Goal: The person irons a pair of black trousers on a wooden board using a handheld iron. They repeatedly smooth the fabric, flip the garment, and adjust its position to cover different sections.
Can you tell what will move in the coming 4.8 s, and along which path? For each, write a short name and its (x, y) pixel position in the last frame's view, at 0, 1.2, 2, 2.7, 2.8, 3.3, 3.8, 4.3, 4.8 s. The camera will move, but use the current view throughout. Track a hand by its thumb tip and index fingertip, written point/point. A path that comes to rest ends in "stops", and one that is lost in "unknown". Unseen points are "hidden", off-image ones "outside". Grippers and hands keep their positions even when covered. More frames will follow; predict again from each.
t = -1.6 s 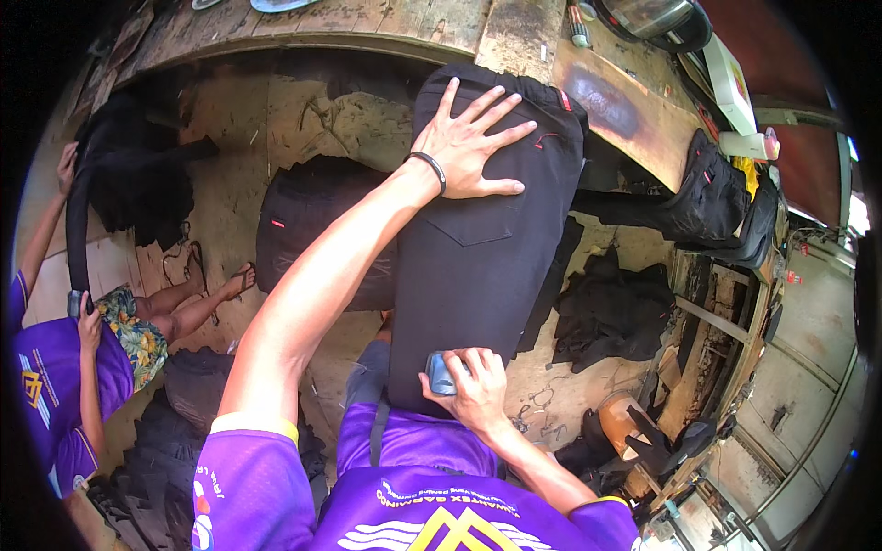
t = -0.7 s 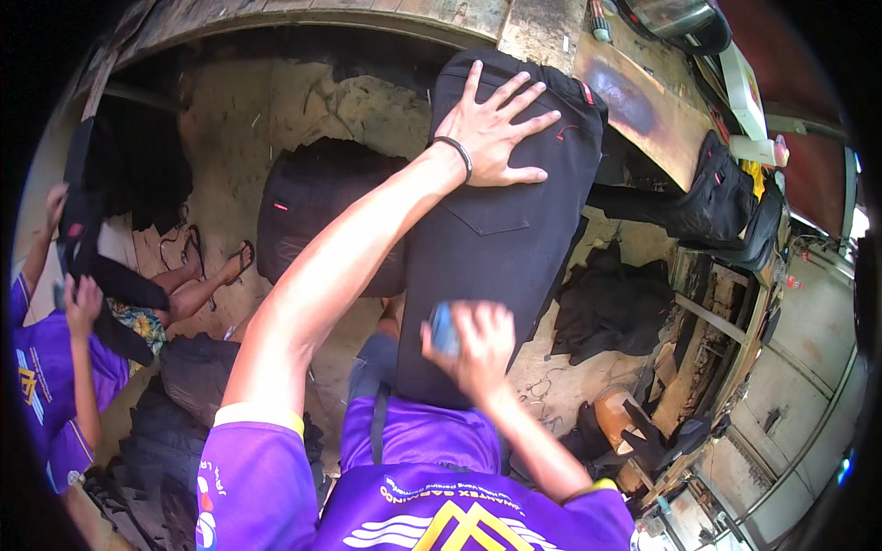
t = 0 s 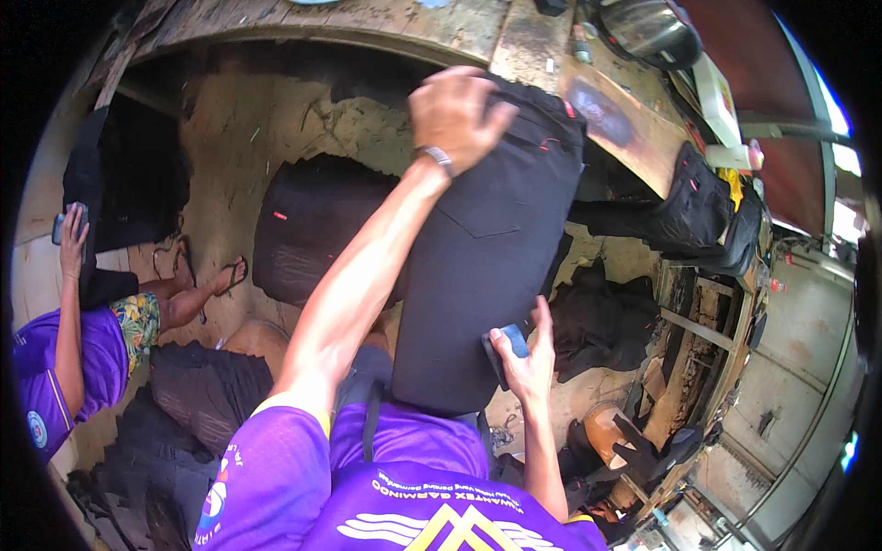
black trousers with red tag: (482, 241) (476, 244) (486, 235) (437, 328) (419, 342) (431, 305) (464, 219) (463, 212) (470, 209)
small blue handheld iron block: (507, 349) (451, 282) (423, 298) (454, 461) (459, 456) (484, 382) (559, 195) (502, 180) (448, 236)
left hand: (512, 115)/(486, 89) (530, 192)/(540, 120) (533, 175)/(538, 115) (387, 283)/(382, 274) (360, 314)/(352, 308) (437, 354)/(448, 303) (521, 178)/(540, 109) (533, 179)/(558, 118) (535, 177)/(559, 115)
right hand: (492, 331)/(549, 294) (432, 303)/(455, 280) (414, 301)/(432, 281) (439, 448)/(459, 436) (443, 445)/(481, 416) (482, 358)/(520, 319) (577, 169)/(583, 180) (474, 190)/(509, 181) (423, 247)/(453, 235)

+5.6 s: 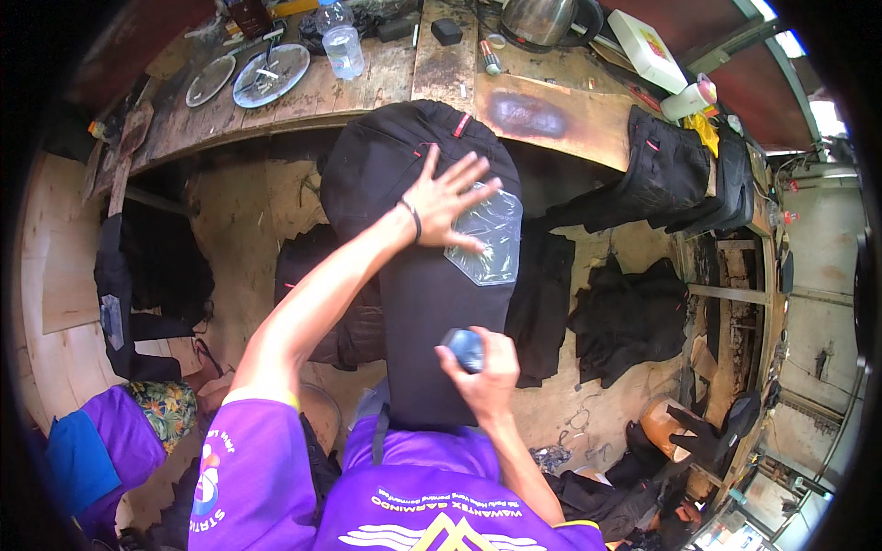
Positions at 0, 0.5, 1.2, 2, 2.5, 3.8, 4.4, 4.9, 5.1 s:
black trousers with red tag: (434, 262) (430, 258) (416, 271) (436, 268) (442, 284) (444, 270) (437, 268) (444, 300) (434, 351)
small blue handheld iron block: (464, 349) (479, 282) (426, 252) (424, 346) (409, 396) (438, 379) (400, 349) (461, 454) (467, 491)
left hand: (479, 253)/(502, 199) (492, 198)/(494, 165) (501, 217)/(506, 149) (500, 213)/(504, 147) (516, 230)/(482, 202) (492, 200)/(447, 178) (497, 198)/(452, 173) (437, 173)/(363, 145) (394, 268)/(360, 251)
right hand: (440, 354)/(470, 335) (474, 283)/(484, 284) (403, 283)/(426, 250) (413, 367)/(428, 336) (401, 406)/(415, 377) (429, 368)/(435, 332) (388, 356)/(404, 322) (455, 442)/(459, 434) (457, 479)/(469, 465)

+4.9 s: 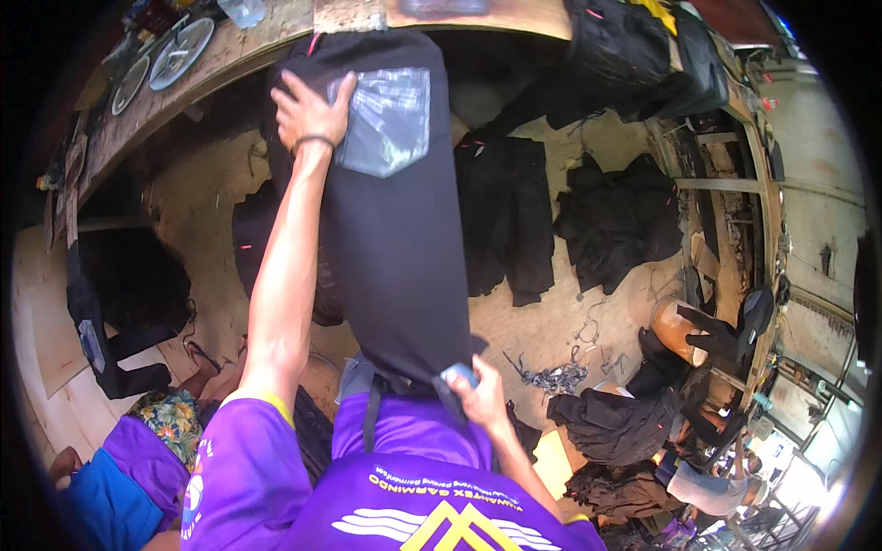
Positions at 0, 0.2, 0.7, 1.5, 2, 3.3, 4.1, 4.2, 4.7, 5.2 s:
black trousers with red tag: (393, 207) (398, 269) (411, 252) (391, 174) (389, 179) (389, 191) (391, 162) (384, 148) (389, 169) (394, 163)
small blue handheld iron block: (458, 383) (475, 426) (338, 292) (418, 91) (407, 88) (352, 172) (399, 320) (371, 189) (378, 109) (397, 227)
left hand: (356, 80)/(276, 80) (333, 189)/(297, 184) (307, 241)/(317, 234) (309, 58)/(288, 66) (368, 107)/(327, 111) (385, 84)/(320, 35) (385, 79)/(320, 56) (383, 76)/(319, 59) stops
right hand: (447, 371)/(452, 361) (460, 414)/(472, 395) (329, 306)/(337, 239) (405, 59)/(429, 48) (403, 64)/(428, 47) (353, 204)/(349, 166) (388, 302)/(378, 270) (379, 228)/(368, 195) (378, 204)/(381, 167) (387, 226)/(398, 193)

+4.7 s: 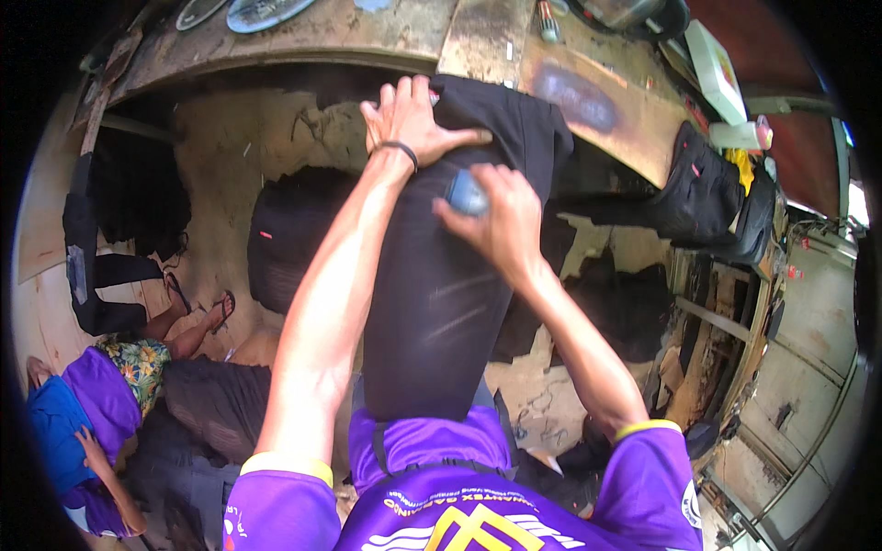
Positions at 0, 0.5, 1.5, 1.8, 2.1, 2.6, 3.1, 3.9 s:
black trousers with red tag: (448, 248) (451, 244) (451, 237) (459, 239) (451, 242) (428, 247) (425, 291) (479, 409)
small blue handheld iron block: (467, 193) (439, 321) (450, 275) (429, 311) (418, 406) (441, 441) (483, 449) (456, 470)
left hand: (482, 141)/(422, 88) (480, 142)/(421, 88) (486, 139)/(430, 84) (487, 137)/(431, 82) (483, 134)/(426, 74) (375, 161)/(368, 160) (348, 303)/(349, 290) (446, 430)/(459, 416)
right hand: (428, 288)/(448, 261) (429, 312)/(452, 291) (414, 336)/(436, 317) (403, 334)/(427, 315) (403, 399)/(435, 378) (436, 429)/(444, 435) (485, 425)/(492, 407) (480, 454)/(466, 459)

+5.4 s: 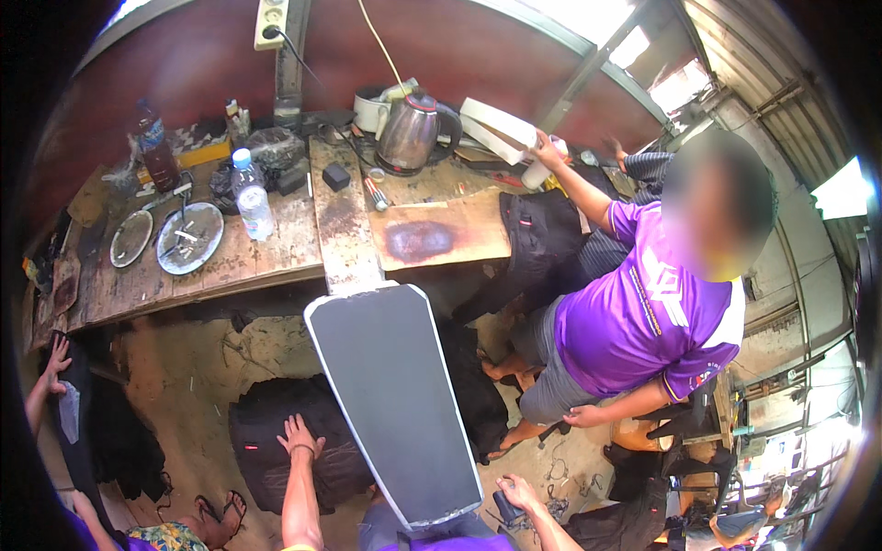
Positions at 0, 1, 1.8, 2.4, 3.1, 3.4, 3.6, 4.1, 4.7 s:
black trousers with red tag: (292, 441) (379, 517) (399, 438) (380, 396) (379, 390) (374, 397) (366, 396) (368, 395) (395, 418)
small blue handheld iron block: (509, 506) hidden (492, 440) (477, 411) (467, 388) (466, 439) (460, 436) (424, 470) (373, 390)
left hand: (320, 443)/(295, 416) (443, 550)/(425, 543) (447, 443)/(422, 402) (337, 422)/(328, 428) (342, 350)/(314, 356) (418, 361)/(407, 328) (415, 383)/(382, 346) (399, 332)/(402, 299) (413, 316)/(387, 293)
right hand: (496, 481)/(503, 477) (455, 542)/(445, 527) (456, 423)/(469, 428) (432, 397)/(457, 402) (433, 373)/(444, 379) (433, 417)/(443, 413) (425, 413)/(436, 410) (405, 483)/(415, 444) (367, 410)/(369, 375)

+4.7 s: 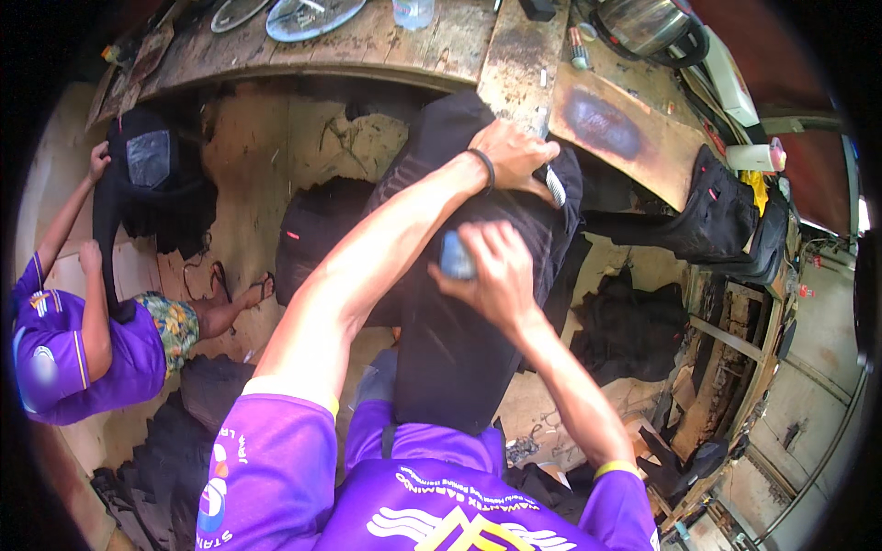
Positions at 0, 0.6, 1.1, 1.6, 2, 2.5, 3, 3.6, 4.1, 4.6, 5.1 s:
black trousers with red tag: (462, 282) (464, 283) (465, 265) (474, 266) (477, 262) (477, 269) (469, 294) (462, 374) (469, 292) (480, 270) (481, 258)
small blue handheld iron block: (458, 256) (472, 239) (471, 289) (448, 396) (425, 376) (425, 413) (453, 437) (473, 438) (515, 228) (560, 228) (507, 298)
left hand: (550, 200)/(536, 157) (550, 199)/(535, 154) (548, 193)/(534, 146) (544, 195)/(528, 148) (552, 200)/(533, 154) (553, 196)/(532, 150) (545, 202)/(549, 176) (353, 320)/(343, 296) (465, 159)/(402, 136) (541, 185)/(513, 103) (553, 182)/(535, 113)
right hand: (438, 274)/(463, 238) (452, 264)/(475, 232) (455, 312)/(480, 292) (438, 392)/(457, 373) (421, 382)/(426, 351) (413, 412)/(420, 381) (457, 435)/(460, 414) (455, 436)/(503, 393) (501, 209)/(549, 168) (571, 192)/(567, 197) (486, 294)/(519, 278)

